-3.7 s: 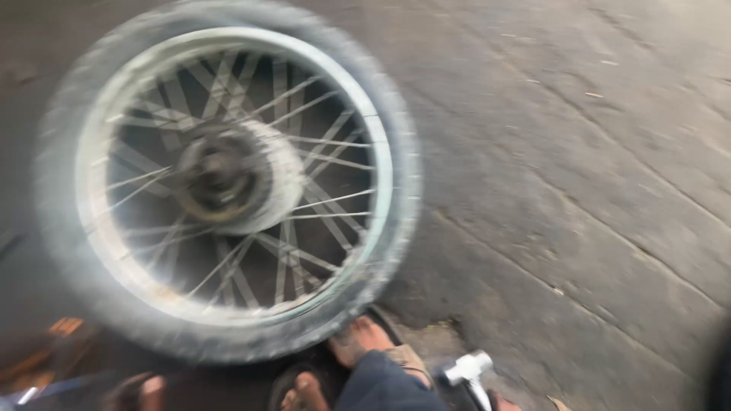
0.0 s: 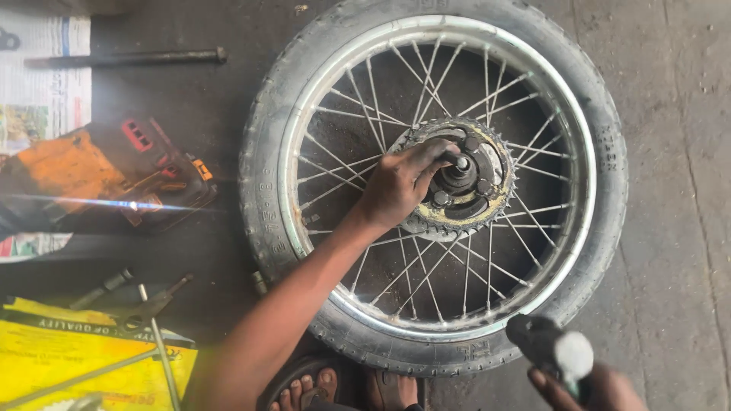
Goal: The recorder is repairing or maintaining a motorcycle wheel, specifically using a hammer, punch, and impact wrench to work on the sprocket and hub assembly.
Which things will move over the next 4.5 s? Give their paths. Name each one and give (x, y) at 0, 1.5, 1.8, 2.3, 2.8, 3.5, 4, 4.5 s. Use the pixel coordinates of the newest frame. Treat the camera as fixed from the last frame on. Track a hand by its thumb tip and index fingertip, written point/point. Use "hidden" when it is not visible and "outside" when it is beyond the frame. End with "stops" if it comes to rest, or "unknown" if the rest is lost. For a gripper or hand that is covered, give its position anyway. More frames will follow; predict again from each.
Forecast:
steel hammer with pipe handle: (556, 356) (668, 192) (639, 203) (556, 189) (610, 231) (582, 225) (592, 193) (580, 122)
thin metal punch: (455, 161) (456, 153) (457, 157) (451, 153) (410, 114) (389, 116) (427, 121) (448, 134)
left hand: (446, 162)/(456, 138) (449, 158)/(454, 130) (448, 159)/(454, 132) (447, 158)/(452, 142) (417, 126)/(425, 121) (411, 128)/(411, 133) (431, 136)/(429, 132) (446, 146)/(445, 130)
right hand: (541, 370)/(557, 363) (637, 242)/(632, 234) (528, 227)/(535, 211) (502, 227)/(521, 208) (558, 241)/(572, 239) (522, 233)/(533, 258) (538, 208)/(545, 200) (530, 135)/(547, 152)

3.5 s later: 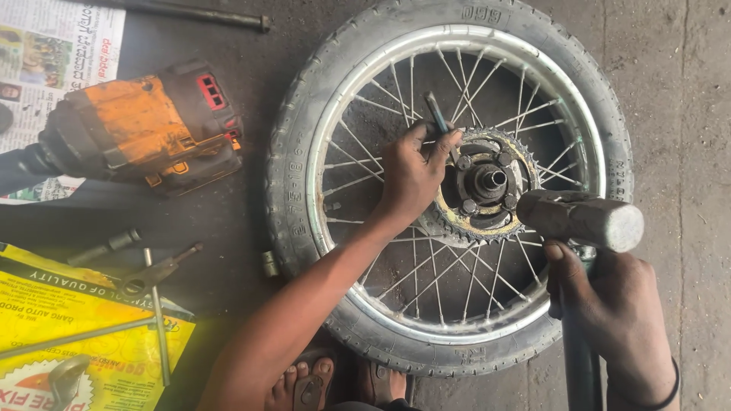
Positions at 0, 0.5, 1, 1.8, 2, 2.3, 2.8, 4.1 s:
steel hammer with pipe handle: (580, 249) (610, 221) (622, 157) (631, 287) (636, 293) (627, 291) (623, 287) (646, 121)
thin metal punch: (439, 119) (474, 130) (492, 145) (421, 130) (448, 158) (448, 179) (477, 189) (489, 174)
left hand: (459, 134)/(456, 139) (477, 145)/(473, 141) (489, 157)/(489, 142) (455, 148)/(444, 145) (479, 175)/(467, 169) (479, 192)/(473, 185) (503, 198)/(494, 195) (506, 192)/(499, 187)
right hand: (552, 250)/(556, 275) (575, 229)/(578, 222) (591, 160)/(597, 178) (610, 287)/(595, 281) (601, 291)/(593, 279) (591, 293)/(581, 285) (584, 287)/(581, 299) (572, 145)/(578, 160)

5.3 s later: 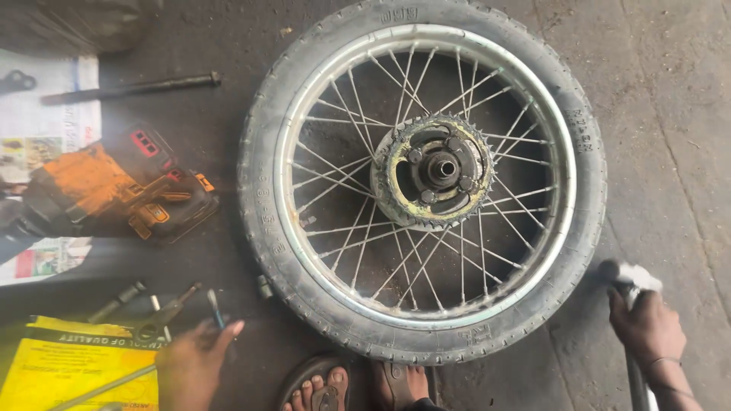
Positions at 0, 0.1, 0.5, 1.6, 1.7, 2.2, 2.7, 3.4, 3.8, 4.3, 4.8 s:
steel hammer with pipe handle: (630, 297) (622, 295) (575, 322) stops
thin metal punch: (216, 311) (211, 316) (200, 331) stops
orange cordless impact wrench: (108, 188) (108, 188) (108, 188) (108, 188) (108, 188) (108, 188) (206, 195) (535, 284) (507, 218) (478, 181) (460, 181)
left hand: (225, 336)/(229, 327) (228, 313)/(196, 309) (366, 127)/(361, 142) (259, 187)/(263, 176) (174, 258)/(169, 247) (128, 392)/(117, 381) (127, 358)/(106, 351) (446, 235)/(449, 238) (435, 193)/(451, 192) (372, 177)/(408, 151) (441, 167)/(443, 137)
right hand: (614, 292)/(644, 308) (607, 297)/(640, 304) (516, 144)/(518, 152) (587, 107)/(529, 114) (613, 134)/(536, 128) (202, 227)/(194, 169) (202, 229)/(193, 219) (529, 323)/(521, 281) (489, 241)/(482, 202) (495, 211)/(496, 189) (499, 211)/(470, 197)

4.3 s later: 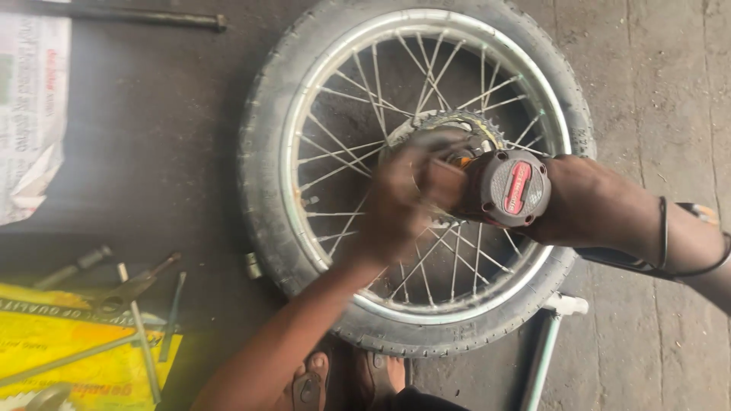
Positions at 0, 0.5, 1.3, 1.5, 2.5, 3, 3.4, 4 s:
orange cordless impact wrench: (511, 192) (508, 191) (512, 191) (510, 183) (493, 112) (497, 120) (493, 115) (474, 96)
left hand: (443, 177)/(467, 152) (511, 177)/(512, 144) (492, 162)/(512, 138) (448, 163)/(482, 146) (415, 78)/(472, 77) (472, 98)/(500, 85) (466, 84)/(472, 78) (426, 80)/(435, 101)
right hand: (521, 224)/(523, 201) (526, 225)/(497, 206) (490, 234)/(488, 212) (495, 235)/(482, 198) (482, 171)/(467, 127) (519, 167)/(509, 134) (510, 165)/(499, 126) (508, 139)/(497, 105)

